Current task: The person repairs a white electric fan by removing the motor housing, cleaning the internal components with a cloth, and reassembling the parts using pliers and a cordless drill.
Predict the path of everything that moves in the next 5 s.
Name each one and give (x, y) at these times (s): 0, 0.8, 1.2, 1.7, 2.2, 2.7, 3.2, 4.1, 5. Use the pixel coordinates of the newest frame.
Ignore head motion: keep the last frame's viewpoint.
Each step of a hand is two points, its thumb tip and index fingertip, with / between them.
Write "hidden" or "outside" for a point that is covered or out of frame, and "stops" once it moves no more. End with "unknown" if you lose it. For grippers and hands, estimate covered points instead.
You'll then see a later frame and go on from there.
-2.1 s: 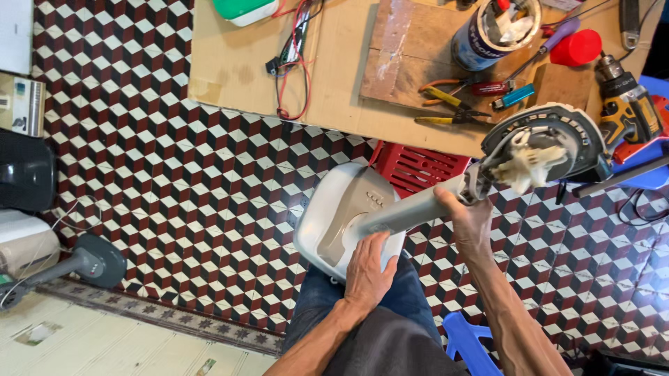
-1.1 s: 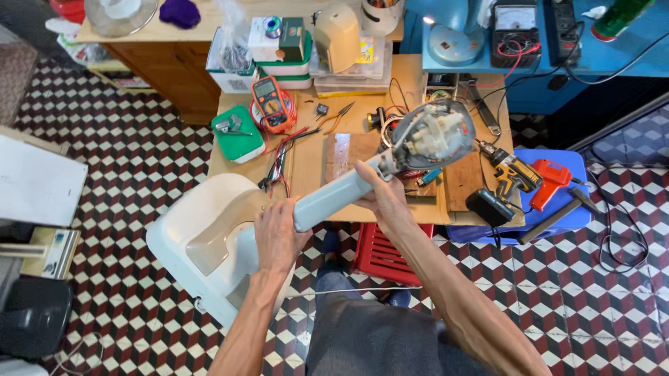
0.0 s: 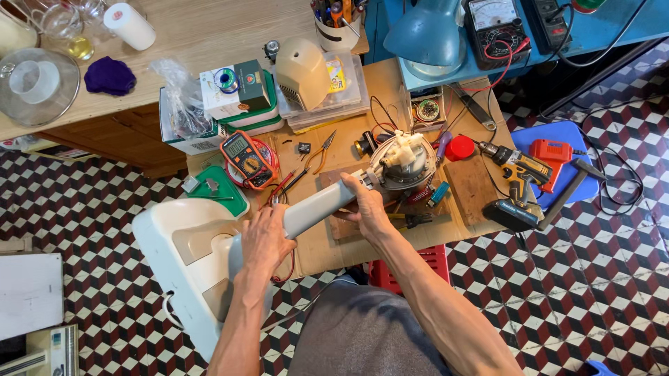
white electric fan body: (297, 218) (291, 231) (306, 229) stops
yellow and black cordless drill: (520, 175) (520, 175) (520, 175) (536, 176) (523, 201) (492, 207) (471, 206) (537, 208) (572, 258)
left hand: (290, 244)/(285, 211) (366, 190)/(353, 166) (371, 195)/(361, 172) (361, 234)/(344, 214) (376, 233)/(369, 222) (366, 223)/(361, 212) (372, 224)/(367, 214) (388, 227)/(385, 217) (381, 202)/(375, 192)
right hand: (347, 177)/(345, 184) (401, 217)/(400, 218) (536, 214)/(544, 220) (520, 196)/(539, 200) (523, 220)/(519, 222) (495, 231)/(494, 232) (475, 229)/(471, 230) (514, 235)/(528, 230) (539, 252)/(539, 238)

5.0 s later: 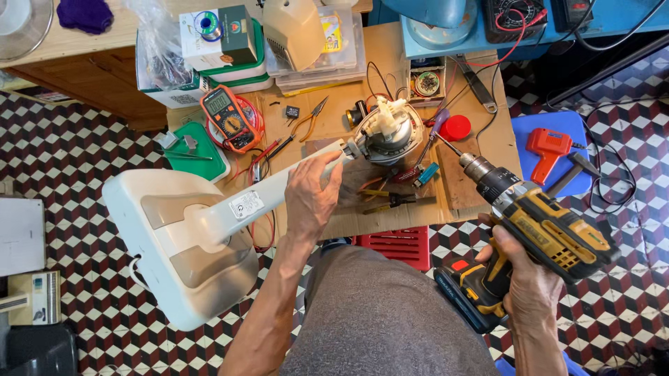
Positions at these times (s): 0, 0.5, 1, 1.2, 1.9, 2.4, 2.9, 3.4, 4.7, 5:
white electric fan body: (263, 194) (263, 194) (247, 185) (244, 182) (261, 153) (261, 153) (291, 157) (297, 162) (264, 172) (266, 168)
yellow and black cordless drill: (528, 240) (493, 223) (478, 166) (460, 145) (468, 157) (475, 188) (469, 203) (471, 189) (493, 190) (472, 189)
left hand: (339, 167)/(335, 156) (353, 137)/(349, 121) (368, 145)/(354, 103) (367, 144)/(353, 109) (354, 96)/(358, 91) (357, 98)/(363, 100) (355, 91)/(356, 96) (351, 98)/(351, 94) (351, 113)/(345, 104) (354, 111)/(349, 102)
right hand: (498, 231)/(503, 216) (463, 225)/(472, 214) (452, 192)/(466, 175) (439, 176)/(455, 161) (451, 190)/(466, 177) (451, 217)/(462, 201) (432, 240)/(436, 214) (443, 202)/(454, 193) (493, 183)/(488, 180) (469, 182)/(465, 178)

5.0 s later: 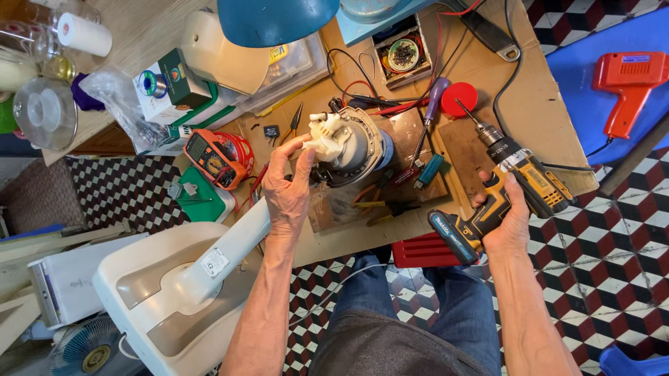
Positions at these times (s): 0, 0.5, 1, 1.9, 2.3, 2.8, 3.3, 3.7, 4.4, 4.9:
white electric fan body: (232, 245) (232, 246) (229, 249) (222, 268) (226, 266) (226, 266) (226, 266) (226, 266) (220, 270) (230, 272)
yellow and black cordless drill: (512, 190) (522, 194) (506, 182) (505, 178) (514, 188) stops
left hand: (311, 151)/(306, 140) (314, 152)/(308, 141) (307, 161)/(306, 137) (300, 163)/(308, 139) (297, 164)/(299, 146) (301, 178)/(300, 163) (317, 167)/(325, 158) (328, 186)/(333, 169) (305, 212)/(289, 182) (298, 268)/(321, 255)
right hand: (511, 177)/(506, 168) (527, 184)/(511, 176) (489, 174)/(484, 174) (491, 194)/(494, 199) (469, 210)/(484, 197) (401, 198)/(414, 181) (384, 197)/(397, 179) (379, 196)/(392, 176) (356, 167)/(387, 160) (340, 154)/(380, 161)

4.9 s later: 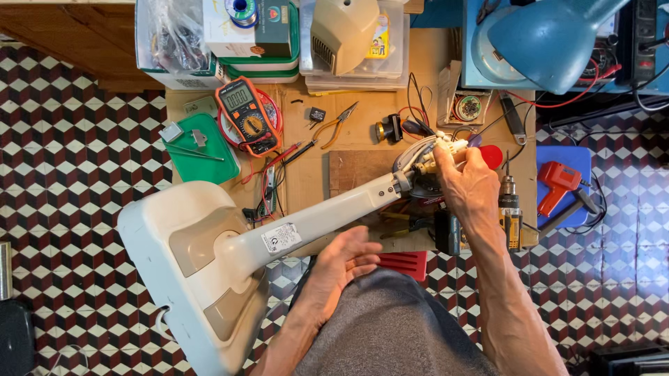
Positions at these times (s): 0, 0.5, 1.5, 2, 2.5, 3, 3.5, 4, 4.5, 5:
white electric fan body: (299, 228) (288, 227) (333, 173) (333, 183) (334, 188) (331, 184) (197, 241) (238, 182) (258, 139) (252, 127)
left hand: (360, 241)/(365, 235) (287, 220)/(294, 207) (369, 195)/(333, 129) (380, 212)/(351, 133) (370, 222)/(346, 139) (370, 223)/(342, 143) (252, 274)/(208, 181) (290, 199)/(240, 142) (293, 131)/(255, 91) (308, 111)/(244, 66)
right hand: (438, 147)/(453, 165) (434, 151)/(450, 163) (471, 178)/(454, 184) (466, 190)/(447, 191) (461, 194)/(443, 196) (466, 194)/(447, 190) (446, 217)/(420, 213) (370, 190)/(353, 189) (428, 166)/(419, 164) (414, 87)/(415, 83)

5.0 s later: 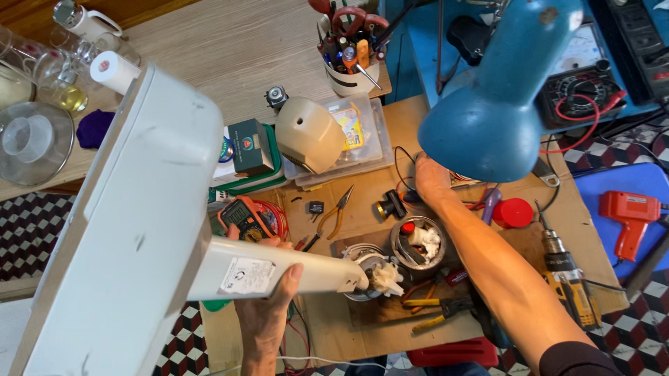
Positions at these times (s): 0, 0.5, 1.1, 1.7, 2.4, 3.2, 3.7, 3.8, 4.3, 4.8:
white electric fan body: (257, 269) (275, 263) (269, 302) (270, 298) (266, 249) (267, 255) (260, 263) (263, 262) (268, 259) (266, 267)
thin metal wire tool with looped handle: hidden hidden (463, 285) (446, 253) (377, 331) (366, 324) (363, 326) (364, 326) (363, 323) (368, 327)
left hand: (296, 269)/(234, 233) (312, 264)/(267, 228) (314, 303)/(272, 259) (317, 300)/(280, 261) (331, 298)/(315, 250) (334, 296)/(315, 275) (329, 300)/(315, 277) (329, 301)/(301, 258) (331, 302)/(301, 253) (330, 308)/(305, 259)
right hand: (424, 166)/(424, 160) (430, 165)/(425, 150) (462, 314)/(470, 308) (445, 273)/(460, 266) (376, 348)/(379, 325) (368, 335)/(368, 320) stops

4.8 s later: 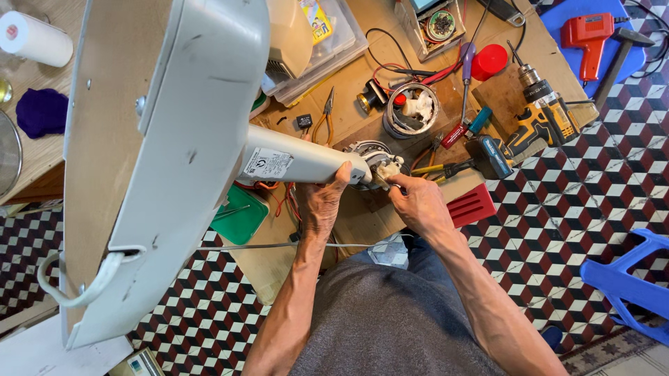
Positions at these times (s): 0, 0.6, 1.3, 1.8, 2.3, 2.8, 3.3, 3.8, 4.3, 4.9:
thin metal wire tool with looped handle: (389, 185) (385, 183) (383, 182) (380, 185) (378, 184) (389, 182) (439, 165) (406, 185) (396, 185) (400, 183)
right hand: (393, 187)/(387, 177) (393, 186)/(387, 176) (388, 188)/(383, 178) (386, 191)/(382, 182) (384, 191)/(379, 183) (392, 188)/(387, 176) (422, 170)/(410, 170) (388, 182)/(391, 178) (385, 185)/(386, 175) (385, 180)/(387, 171)

